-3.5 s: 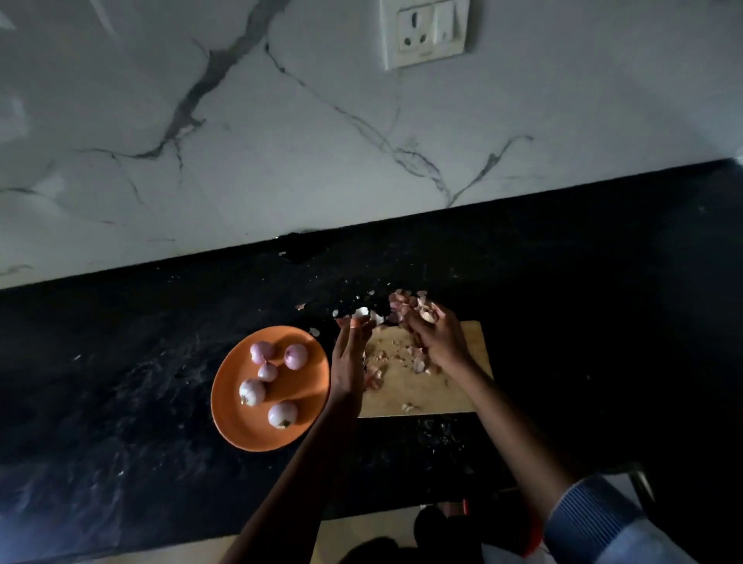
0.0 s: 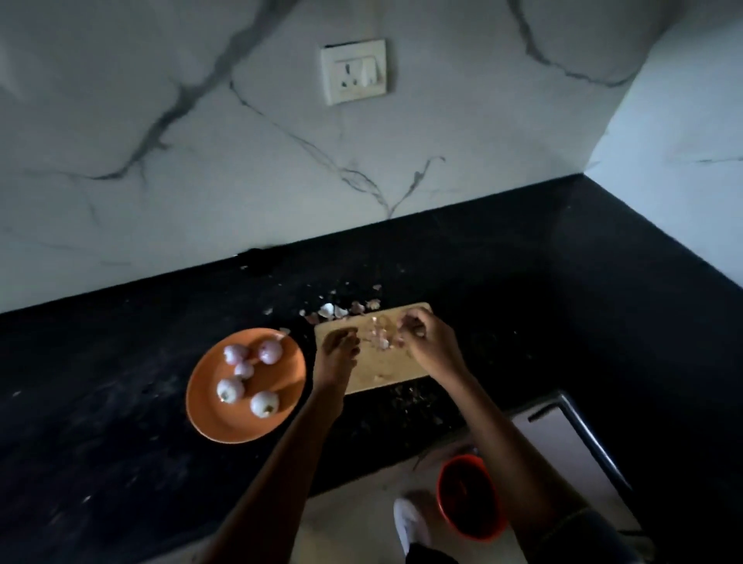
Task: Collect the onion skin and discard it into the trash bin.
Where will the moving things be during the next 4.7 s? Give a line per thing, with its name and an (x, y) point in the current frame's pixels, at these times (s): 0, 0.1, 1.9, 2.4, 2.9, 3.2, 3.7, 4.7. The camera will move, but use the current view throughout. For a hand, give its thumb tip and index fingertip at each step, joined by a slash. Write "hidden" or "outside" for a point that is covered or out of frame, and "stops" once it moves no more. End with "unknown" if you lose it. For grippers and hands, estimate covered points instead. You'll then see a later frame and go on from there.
wooden cutting board: (377, 348) (377, 348) (367, 319) (365, 312) (365, 298) (392, 280) (480, 295) (483, 292)
pile of onion skins: (378, 336) (378, 336) (354, 352) (363, 370) stops
left hand: (360, 337)/(364, 336) (347, 349)/(349, 353) unknown
right hand: (398, 327)/(400, 324) (383, 333)/(390, 325) (421, 280)/(425, 274) (423, 274)/(426, 269) (423, 263)/(427, 261) (454, 255)/(459, 260) (539, 315)/(537, 322) (431, 285)/(431, 284)

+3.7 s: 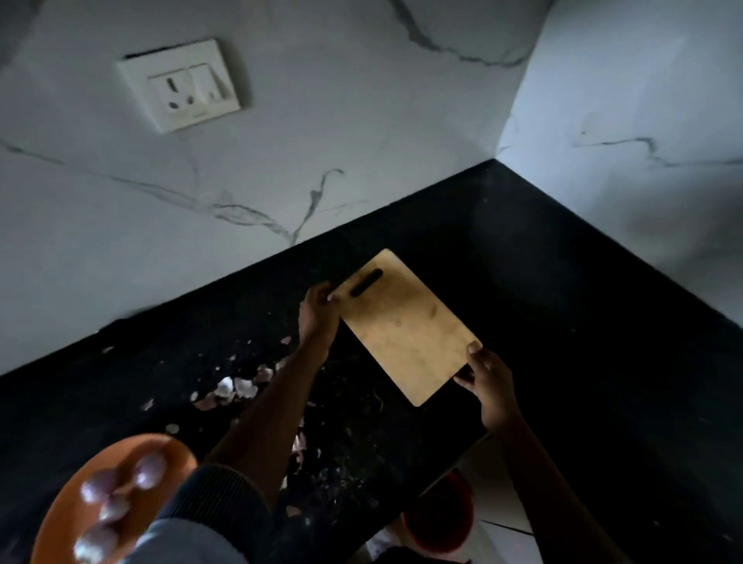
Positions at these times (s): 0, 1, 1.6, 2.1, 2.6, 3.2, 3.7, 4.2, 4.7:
pile of onion skins: (284, 448) (284, 448) (284, 448) (284, 448) (284, 448) (275, 453) (290, 455) (290, 464) (277, 459)
left hand: (337, 298)/(332, 286) (263, 371)/(266, 363) (155, 443)/(166, 423) (158, 459)/(171, 448) (171, 473)/(190, 460) (180, 501)/(193, 478) (171, 485)/(190, 465) (164, 510)/(188, 485) (168, 516)/(189, 493)
right hand: (468, 347)/(468, 349) (344, 336)/(346, 332) (199, 418)/(193, 417) (164, 425)/(154, 424) (209, 410)/(199, 416) (224, 443)/(220, 449) (243, 436)/(238, 439) (250, 445)/(239, 434) (215, 484)/(214, 453)

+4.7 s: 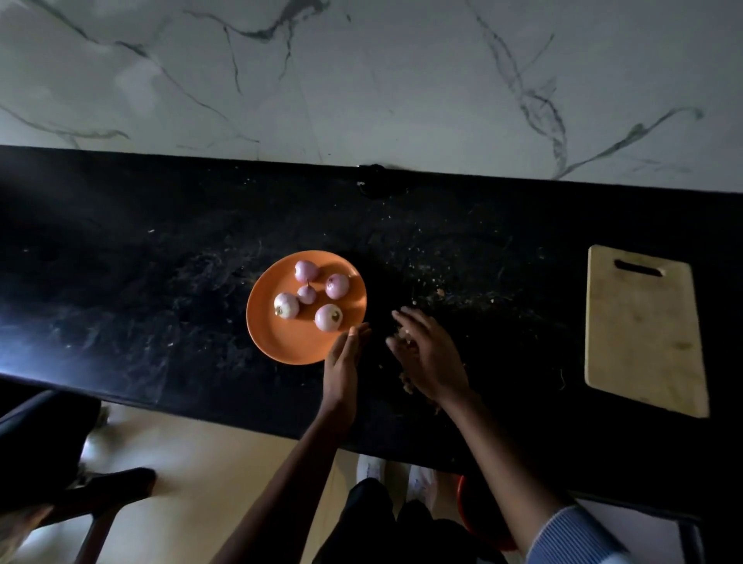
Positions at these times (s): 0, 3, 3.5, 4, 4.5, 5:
pile of onion skins: (416, 355) (494, 515) hidden hidden hidden hidden

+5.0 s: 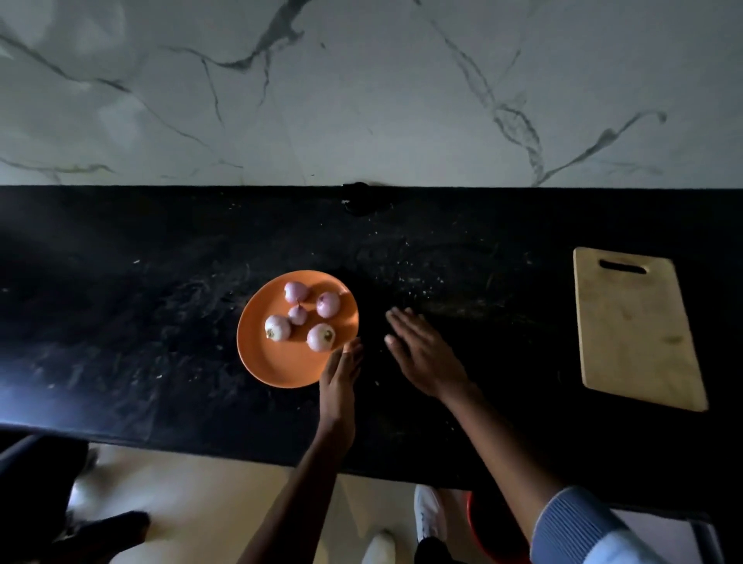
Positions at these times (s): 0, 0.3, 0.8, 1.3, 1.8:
small onion skin scraps: (439, 362) (439, 362) (410, 369) (380, 375) (397, 382)
left hand: (352, 351)/(361, 341) (342, 356)/(357, 348) (330, 370)/(344, 359) (340, 378)/(353, 366) (347, 384)/(365, 379)
right hand: (387, 334)/(390, 316) (430, 336)/(437, 313) (386, 390)/(377, 378) (378, 404)/(371, 384) (419, 414)/(405, 398)

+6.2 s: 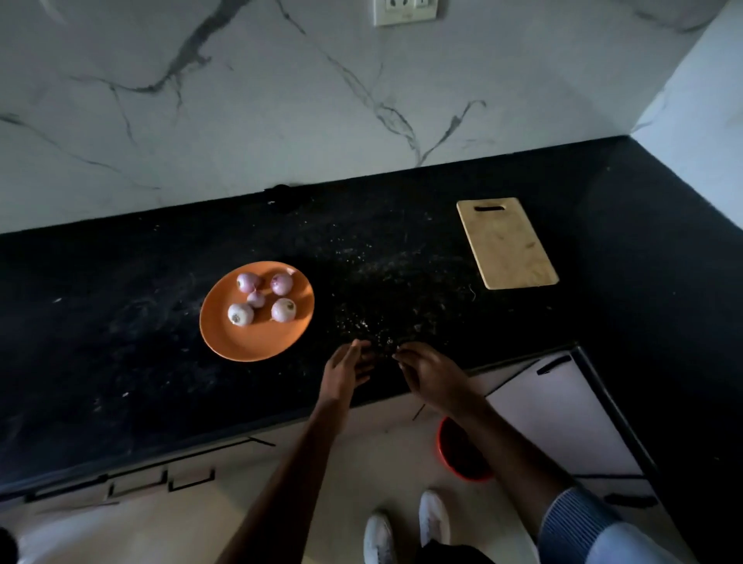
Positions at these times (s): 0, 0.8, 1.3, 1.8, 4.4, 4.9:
left hand: (357, 343)/(372, 345) (345, 361)/(362, 364) (353, 377)/(371, 381) (380, 418)/(399, 412) unknown
right hand: (405, 361)/(393, 353) (394, 371)/(402, 350) (430, 350)/(428, 328) (445, 358)/(411, 350) unknown

